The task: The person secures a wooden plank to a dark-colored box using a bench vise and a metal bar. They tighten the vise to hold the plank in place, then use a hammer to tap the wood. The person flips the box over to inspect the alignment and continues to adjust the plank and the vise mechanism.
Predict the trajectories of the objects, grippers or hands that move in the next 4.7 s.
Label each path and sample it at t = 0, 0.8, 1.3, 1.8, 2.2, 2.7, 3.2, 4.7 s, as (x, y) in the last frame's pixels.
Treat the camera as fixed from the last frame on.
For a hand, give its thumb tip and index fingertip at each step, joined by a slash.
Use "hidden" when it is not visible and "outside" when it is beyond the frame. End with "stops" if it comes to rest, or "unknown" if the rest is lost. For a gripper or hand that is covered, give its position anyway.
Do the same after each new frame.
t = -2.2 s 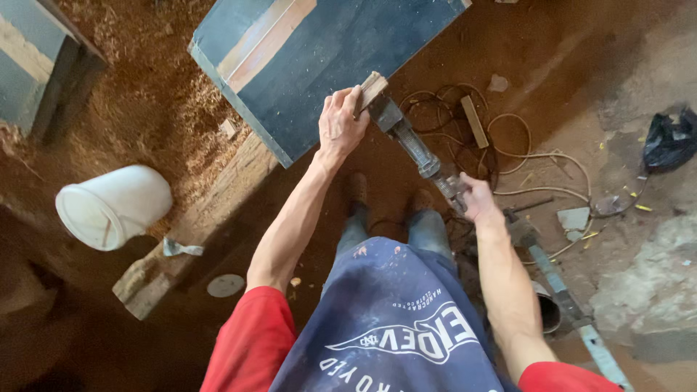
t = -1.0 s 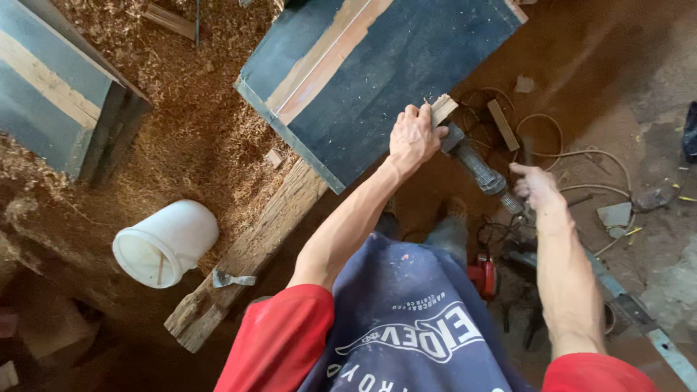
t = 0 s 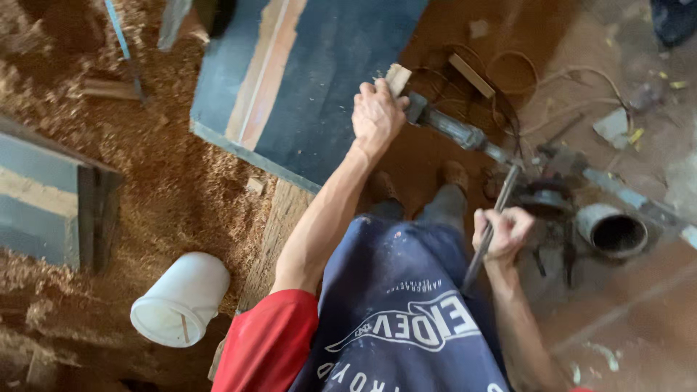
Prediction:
metal bar clamp with screw handle: (470, 137) (467, 138) (456, 141) (468, 148) (468, 144) (471, 145) (467, 138) (470, 151)
right hand: (480, 214)/(488, 215) (465, 199)/(468, 199) (493, 135)/(478, 150) (543, 171)/(545, 177) (453, 213)/(454, 199) (544, 147)/(554, 129) (454, 200)/(452, 198) (602, 131)/(598, 127)

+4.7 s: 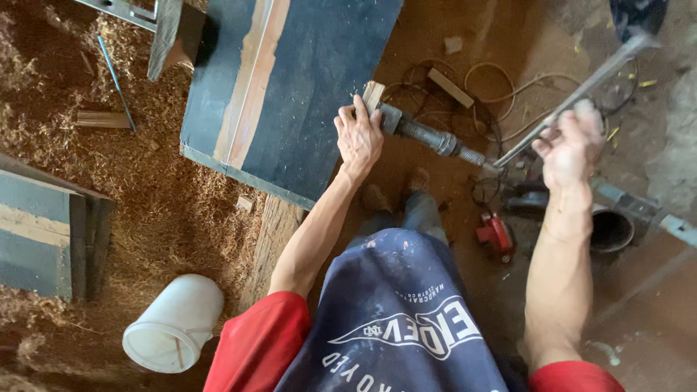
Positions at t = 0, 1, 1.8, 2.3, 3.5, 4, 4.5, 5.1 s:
metal bar clamp with screw handle: (446, 144) (457, 145) (164, 20) (164, 20) (164, 20) (164, 20) (459, 142) (480, 147)
dark weathered wooden block: (174, 36) (174, 36) (118, 25) (130, 20) (159, 8) (166, 11) (173, 15) (193, 22)
left hand: (377, 112)/(356, 95) (385, 111)/(364, 94) (222, 55)/(216, 45) (219, 54)/(210, 47) (180, 25)/(170, 39) (165, 38)/(180, 32) (151, 48)/(164, 40) (185, 38)/(200, 35)
right hand: (565, 115)/(562, 111) (484, 162)/(483, 148) (206, 28)/outside (220, 14)/outside (498, 175)/(519, 172) (488, 155)/(500, 148) (487, 144)/(488, 142) (501, 153)/(502, 144)

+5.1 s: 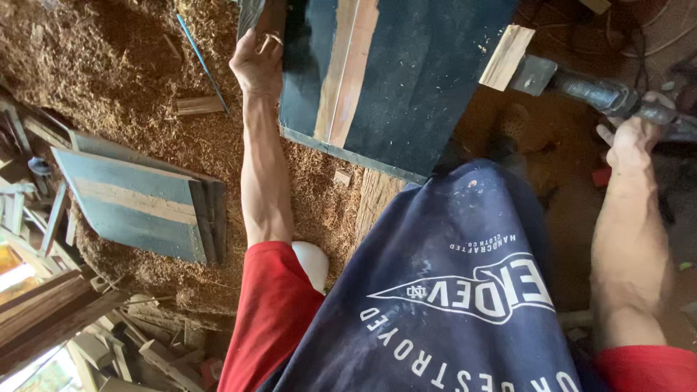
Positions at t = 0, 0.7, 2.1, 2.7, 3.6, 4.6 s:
metal bar clamp with screw handle: (615, 99) (607, 98) (586, 91) (607, 91) (603, 89) (595, 78)
dark weathered wooden block: (261, 19) (263, 3) (248, 6) stops
left hand: (247, 33)/(260, 25) (243, 36)/(263, 26) (537, 78)/(542, 65) (546, 82)/(552, 70) (545, 80)/(546, 72) (222, 7)/(181, 18)
right hand: (653, 104)/(653, 92) (677, 77)/(686, 68) (551, 134)/(564, 127) (653, 232)/(673, 204) outside (522, 188)/(527, 182)

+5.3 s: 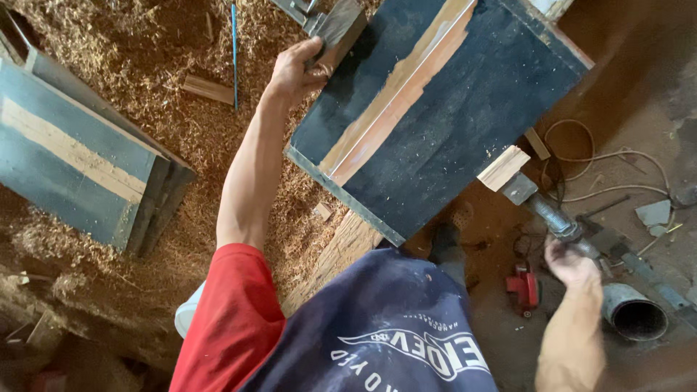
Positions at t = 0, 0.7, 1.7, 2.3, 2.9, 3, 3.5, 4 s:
metal bar clamp with screw handle: (564, 226) (561, 231) (564, 232) (545, 224) (523, 225) (520, 223) (541, 216) (576, 223)
dark weathered wooden block: (338, 33) (330, 45) (329, 46) (327, 37) (342, 67) stops
left hand: (314, 41)/(321, 44) (314, 62)/(305, 50) (323, 69)/(311, 60) (309, 57)/(296, 47) (506, 198)/(542, 178) (494, 196)/(529, 180) (500, 198)/(540, 175) (504, 194)/(548, 170)
right hand: (581, 228)/(561, 227) (569, 281)/(568, 279) (620, 264)/(613, 258) (615, 218)/(645, 211) (588, 223)/(558, 216) (586, 224)/(555, 218) (559, 263)/(536, 262) (621, 364)/(610, 330)

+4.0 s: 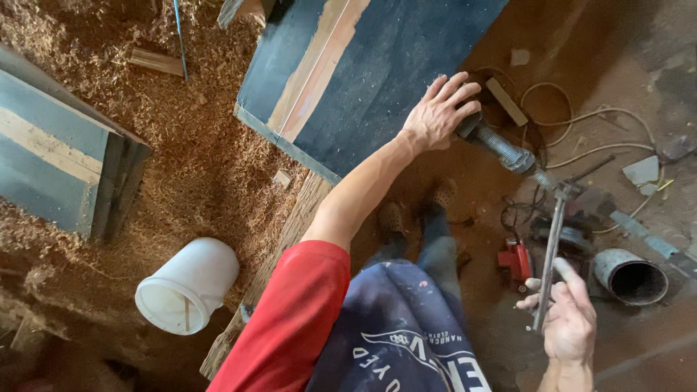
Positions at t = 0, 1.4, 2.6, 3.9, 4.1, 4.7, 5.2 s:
dark weathered wooden block: (240, 11) (240, 11) outside outside (273, 3) (277, 1) (284, 0)
claw hammer: hidden hidden hidden hidden hidden outside (317, 3)
left hand: (446, 139)/(479, 106) (463, 145)/(500, 108) (303, 24)/(286, 8) (287, 29)/(300, 25) (291, 30)/(300, 24) (289, 24)/(298, 18) (290, 23)/(301, 17)
right hand: (563, 288)/(556, 260) (614, 169)/(605, 169) outside unknown

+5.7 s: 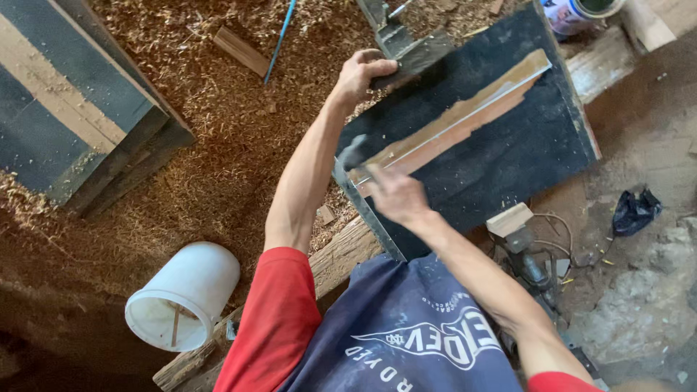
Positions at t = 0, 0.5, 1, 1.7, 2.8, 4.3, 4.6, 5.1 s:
metal bar clamp with screw handle: (534, 274) (534, 274) (499, 249) (507, 251) (541, 278) (513, 237) (539, 265) (539, 265)
small light wooden block: (509, 220) (509, 220) hidden hidden hidden (530, 205) (518, 209) (523, 215)
dark weathered wooden block: (416, 58) (458, 96) stops
claw hammer: (370, 172) (320, 218) stops
left hand: (392, 65)/(382, 54) (437, 132)/(424, 111) (491, 239)/(523, 225) (502, 232)/(522, 224) (499, 233)/(524, 225) (497, 232)/(535, 211) (458, 244)/(462, 226) (387, 203)/(355, 196)
right hand: (371, 183)/(369, 166) (413, 224)/(412, 212) (496, 293)/(518, 286) (504, 270)/(496, 271) (497, 325)/(497, 316) (536, 289)/(538, 284) (576, 274)/(579, 266) (527, 204)/(532, 189)

